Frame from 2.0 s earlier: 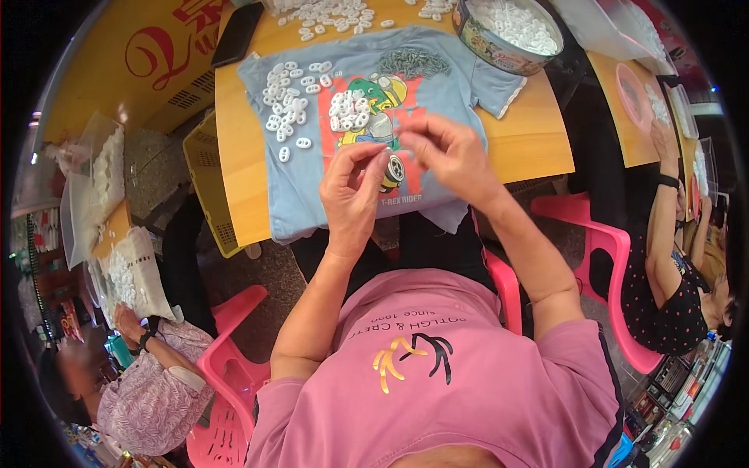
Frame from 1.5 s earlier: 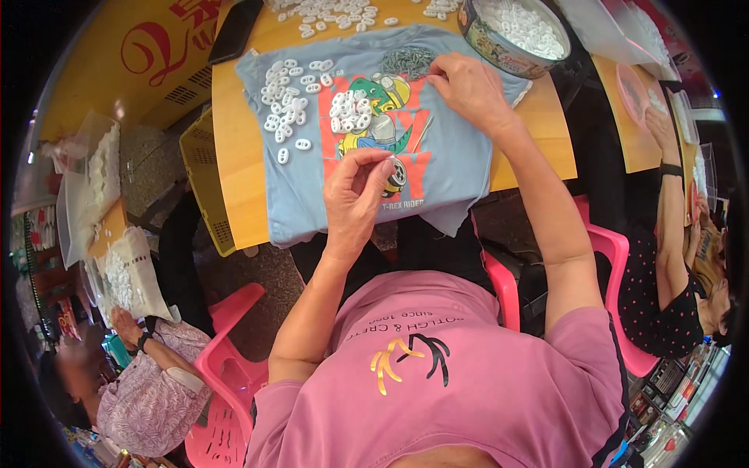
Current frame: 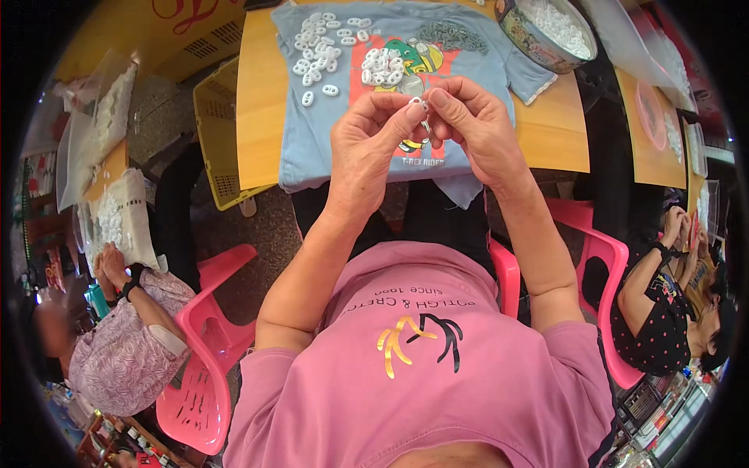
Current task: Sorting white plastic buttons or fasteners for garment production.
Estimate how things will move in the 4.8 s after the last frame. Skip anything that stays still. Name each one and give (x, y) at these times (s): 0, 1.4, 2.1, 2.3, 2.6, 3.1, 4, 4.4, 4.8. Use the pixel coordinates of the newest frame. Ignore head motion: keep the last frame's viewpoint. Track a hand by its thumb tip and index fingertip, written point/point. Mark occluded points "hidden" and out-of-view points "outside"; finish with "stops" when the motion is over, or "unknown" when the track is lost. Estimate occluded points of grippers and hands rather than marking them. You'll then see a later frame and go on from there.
small white plastic fastener insert: (417, 103) (416, 105) (415, 107) (411, 107) (412, 118) (401, 123) (374, 113) (378, 104) (388, 107)
left hand: (416, 108)/(413, 103) (418, 109)/(413, 104) (414, 111)/(412, 110) (410, 111)/(409, 111) (411, 123)/(410, 120) (401, 127)/(399, 124) (375, 116)/(373, 112) (376, 109)/(377, 101) (386, 111)/(386, 102)
right hand: (438, 92)/(427, 97) (439, 95)/(427, 96) (429, 102)/(421, 105) (425, 103)/(420, 107) (430, 121)/(435, 114) (416, 123)/(418, 122) (403, 86)/(403, 75) (407, 86)/(395, 82) (411, 100)/(407, 79)

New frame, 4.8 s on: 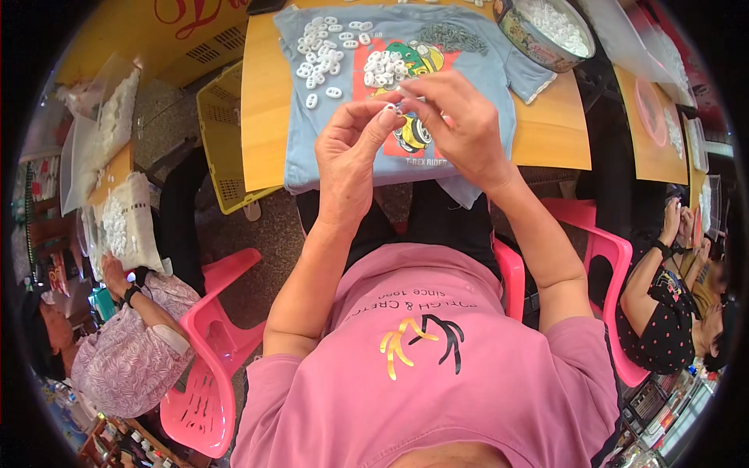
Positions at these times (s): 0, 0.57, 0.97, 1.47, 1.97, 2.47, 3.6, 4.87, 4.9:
white oval two-hole fastener shell: (403, 91) (414, 92) (414, 94) (408, 100) (405, 102) (371, 133) hidden hidden hidden
left hand: (389, 112)/(389, 103) (395, 112)/(396, 108) (398, 110)/(396, 107) (401, 111)/(399, 109) (396, 111)/(400, 105) (376, 131)/(396, 120) (284, 104)/(277, 92) (398, 115)/(395, 110) (397, 116)/(395, 111)
right hand: (413, 101)/(409, 80) (428, 99)/(412, 85) (425, 100)/(412, 85) (419, 109)/(409, 92) (420, 105)/(404, 92) (390, 128)/(388, 83) (404, 74)/(407, 72) (462, 55)/(461, 49) (459, 54)/(458, 48)

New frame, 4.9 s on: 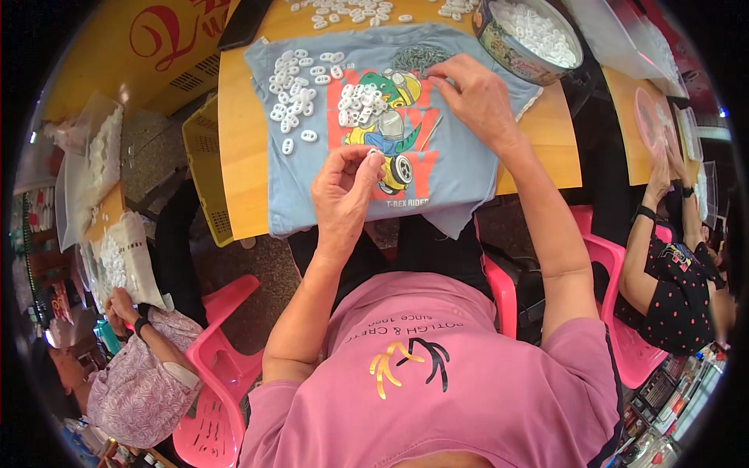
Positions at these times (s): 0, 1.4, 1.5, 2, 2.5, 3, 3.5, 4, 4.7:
right hand: (438, 78)/(436, 71) (441, 92)/(436, 86) (439, 94)/(433, 87) (443, 85)/(445, 79) (445, 92)/(445, 85) (434, 88)/(426, 73) (405, 136)/(389, 131) (404, 146)/(389, 142) (404, 143)/(391, 140)

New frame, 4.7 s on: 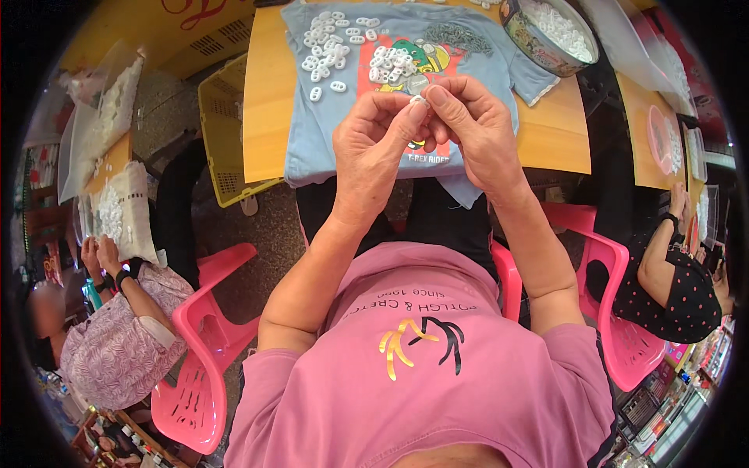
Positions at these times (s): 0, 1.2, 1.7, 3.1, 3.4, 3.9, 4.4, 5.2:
small white plastic fastener insert: (417, 101) (418, 126) (406, 99) (395, 89) (398, 93) (394, 108) (398, 104) (411, 104)
white oval two-hole fastener shell: hidden hidden hidden (412, 78) (409, 78) (410, 115) (435, 96) (424, 90)
left hand: (419, 106)/(415, 106) (418, 132)/(415, 130) (407, 104)/(404, 104) (397, 93)/(398, 91) (398, 99)/(399, 93) (385, 105)/(387, 109) (399, 107)/(397, 106) (414, 107)/(407, 106)
right hand: (436, 92)/(423, 90) (429, 130)/(433, 126) (425, 91)/(423, 90) (425, 79)/(412, 71) (423, 92)/(418, 75) (428, 115)/(421, 97) (443, 106)/(433, 96) (436, 96)/(425, 85)

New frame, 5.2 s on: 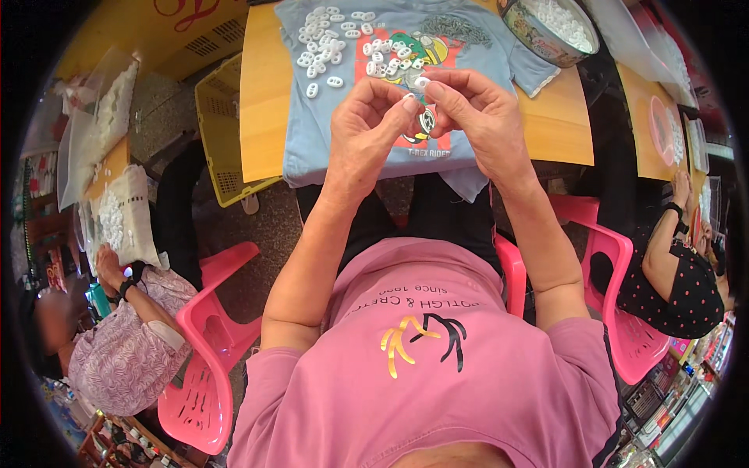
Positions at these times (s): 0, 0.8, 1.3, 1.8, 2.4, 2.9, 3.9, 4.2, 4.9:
small white plastic fastener insert: (410, 98) (411, 95) (404, 102) (386, 117) hidden hidden hidden hidden hidden
white oval two-hole fastener shell: (423, 83) (417, 89) (409, 93) (390, 110) (374, 131) (334, 185) hidden hidden hidden
left hand: (413, 101)/(406, 100) (411, 99)/(407, 102) (409, 112)/(398, 102) (397, 121)/(401, 83) (386, 144)/(394, 101) (273, 107)/(297, 96) (417, 238)/(431, 218) (403, 185)/(418, 175) (407, 93)/(401, 87)
right hand: (435, 90)/(424, 78) (428, 100)/(422, 83) (426, 94)/(410, 84) (409, 111)/(392, 103) (395, 129)/(383, 131) (415, 75)/(399, 72) (428, 66)/(430, 56) (426, 59)/(432, 52) (426, 93)/(418, 96)

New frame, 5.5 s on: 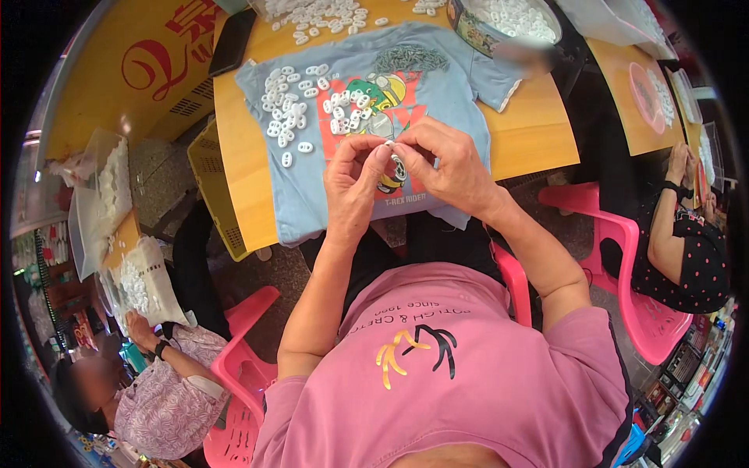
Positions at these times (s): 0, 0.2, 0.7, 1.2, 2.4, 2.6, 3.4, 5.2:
small white plastic fastener insert: (390, 144) (394, 148) (386, 145) (408, 157) (383, 148) (386, 148) (396, 161) (399, 162)
tiny metal spring: hidden hidden hidden hidden (384, 129) (389, 141) (403, 152) (405, 156)
left hand: (384, 149)/(384, 144) (391, 153)/(390, 148) (388, 153)/(387, 145) (402, 163)/(405, 151) (383, 153)/(379, 145) (389, 154)/(384, 145) (393, 165)/(395, 159) (397, 167)/(396, 165)
right hand: (402, 148)/(407, 145) (407, 147)/(409, 141) (414, 140)/(412, 134) (415, 83)/(412, 77) (393, 129)/(388, 125) (395, 143)/(391, 138) (414, 144)/(401, 152) (411, 149)/(406, 155)

